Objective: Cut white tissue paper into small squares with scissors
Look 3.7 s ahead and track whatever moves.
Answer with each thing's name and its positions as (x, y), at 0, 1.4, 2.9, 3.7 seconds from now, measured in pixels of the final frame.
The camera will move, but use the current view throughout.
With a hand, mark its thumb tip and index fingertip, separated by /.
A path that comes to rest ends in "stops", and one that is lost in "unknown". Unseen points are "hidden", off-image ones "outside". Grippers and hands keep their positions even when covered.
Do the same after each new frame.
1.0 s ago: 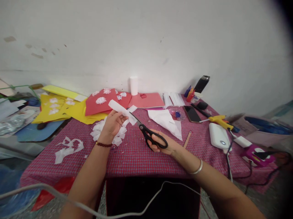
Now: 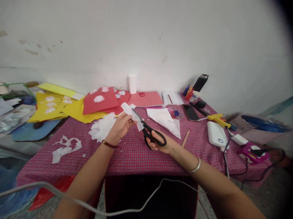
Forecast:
black-handled scissors: (149, 130) (149, 127) (158, 148) (158, 140)
narrow white tissue strip: (132, 116) (135, 124) (126, 112) (126, 112)
stack of white tissue sheets: (167, 122) (167, 122) (167, 122) (162, 91)
left hand: (134, 116)/(131, 115) (143, 122)/(141, 122) (153, 107)/(150, 107) (163, 70)/(162, 69)
right hand: (152, 131)/(146, 134) (155, 128)/(144, 132) (166, 155)/(161, 144) (164, 155)/(161, 147)

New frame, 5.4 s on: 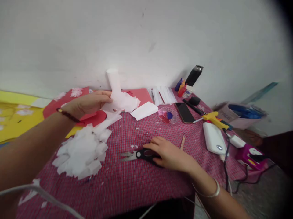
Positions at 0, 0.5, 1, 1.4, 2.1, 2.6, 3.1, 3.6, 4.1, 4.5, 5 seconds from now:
white tissue sheet with small hole: hidden (141, 160) (142, 140) (138, 141) (136, 141) (137, 136) (137, 143) (142, 145) (138, 141) (134, 139) (134, 131)
right hand: (155, 159)/(143, 150) (150, 149)/(143, 141) (153, 134)/(152, 133) (153, 134)/(151, 133) (150, 141)/(147, 135) (150, 138)/(149, 135) (153, 138)/(154, 139) (155, 136)/(156, 135) (157, 134)/(155, 134) (148, 143)/(151, 134) (148, 139)/(150, 132)

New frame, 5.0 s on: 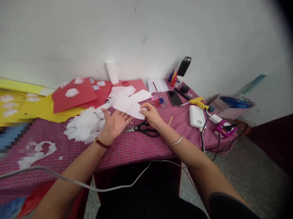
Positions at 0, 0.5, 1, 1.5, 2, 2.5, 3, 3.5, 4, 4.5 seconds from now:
black-handled scissors: (141, 128) (141, 128) (141, 128) (141, 128) (141, 128) (140, 127) (145, 125) (146, 110) stops
white tissue sheet with small hole: (129, 106) (126, 114) (121, 114) (125, 118) (121, 116) (116, 112) (114, 108) (110, 103) stops
left hand: (108, 105)/(127, 106) (129, 115)/(128, 113) (123, 114)/(122, 111) (129, 120)/(128, 115) (125, 114)/(122, 109) (117, 112)/(112, 112) (112, 112)/(109, 108) (107, 105)/(106, 99) stops
right hand: (140, 112)/(142, 108) (137, 116)/(139, 112) (141, 117)/(139, 117) (141, 116)/(139, 117) (141, 117)/(138, 117) (150, 129)/(140, 122) (151, 128)/(144, 121) (155, 113)/(141, 118) (153, 112)/(139, 119) (153, 113)/(138, 119)

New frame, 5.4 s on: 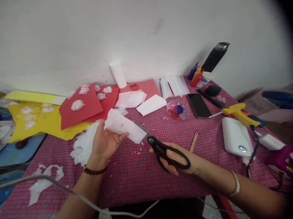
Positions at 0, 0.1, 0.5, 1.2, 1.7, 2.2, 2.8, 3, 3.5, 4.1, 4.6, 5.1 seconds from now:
black-handled scissors: (159, 148) (159, 147) (160, 150) (160, 149) (161, 147) (161, 146) (162, 145) (161, 145) (159, 134) (155, 132) stops
white tissue sheet with small hole: (125, 126) (126, 127) (124, 126) (133, 131) (139, 137) (144, 142) (148, 143) (144, 141) (134, 139) (142, 150) (143, 155) (142, 158)
left hand: (107, 119)/(115, 116) (110, 120)/(116, 118) (121, 124)/(120, 123) (132, 129)/(129, 130) (139, 133)/(139, 135) (142, 136)/(143, 137) (145, 138)/(146, 143) (142, 137)/(143, 138) (136, 134)/(133, 128) (146, 144)/(145, 141) (148, 151)/(150, 144) (149, 147)/(149, 144)
right hand: (169, 152)/(150, 152) (170, 151)/(151, 153) (170, 152)/(152, 159) (168, 152)/(154, 160) (168, 152)/(160, 162) (170, 149)/(154, 159) (167, 148)/(164, 166) (165, 150)/(157, 158) (164, 142)/(159, 131) (153, 137)/(147, 132) (150, 143)/(146, 132) (151, 139)/(149, 142)

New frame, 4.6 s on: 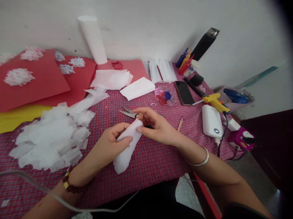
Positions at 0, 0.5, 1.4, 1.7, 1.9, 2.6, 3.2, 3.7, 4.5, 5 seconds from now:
black-handled scissors: (141, 119) (141, 119) (141, 119) (141, 119) (141, 119) (141, 119) (141, 119) (141, 119) (141, 119) (147, 124)
white tissue sheet with small hole: (128, 145) (127, 149) (136, 132) (132, 135) (128, 133) (131, 118) (134, 122) (130, 123) (108, 121) (91, 113)
left hand: (135, 139)/(137, 132) (136, 135)/(136, 131) (131, 140)/(129, 140) (123, 131)/(116, 133) (122, 126)/(116, 128) (117, 121)/(115, 117) (111, 126)/(112, 127) (111, 122)/(102, 126) (119, 123)/(112, 120) (99, 113)/(91, 112)
right hand: (137, 130)/(132, 117) (139, 125)/(137, 129) (147, 122)/(149, 122) (151, 113)/(142, 117) (144, 131)/(143, 128) (145, 118)/(144, 117) (154, 116)/(154, 119) (156, 122)/(152, 125) (145, 128)/(143, 126) (150, 129)/(144, 116)

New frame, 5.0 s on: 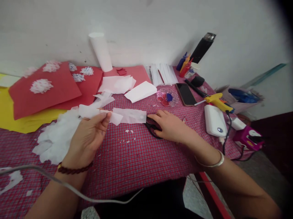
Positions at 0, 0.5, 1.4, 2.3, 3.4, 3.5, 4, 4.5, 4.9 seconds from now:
black-handled scissors: (150, 124) (168, 131) (146, 150) (145, 148) (146, 146) (144, 146) (146, 146) (149, 150) (150, 147)
white tissue sheet with small hole: (101, 114) (103, 114) (106, 116) (112, 116) (121, 122) (120, 122) (119, 122) (116, 120) (126, 127)
right hand: (154, 129)/(148, 117) (174, 139)/(160, 125) (165, 151)/(144, 145) (163, 153)/(145, 147) (162, 151)/(142, 148) (160, 153)/(142, 147) (161, 154)/(142, 149) (167, 159)/(146, 161) (165, 154)/(147, 158)

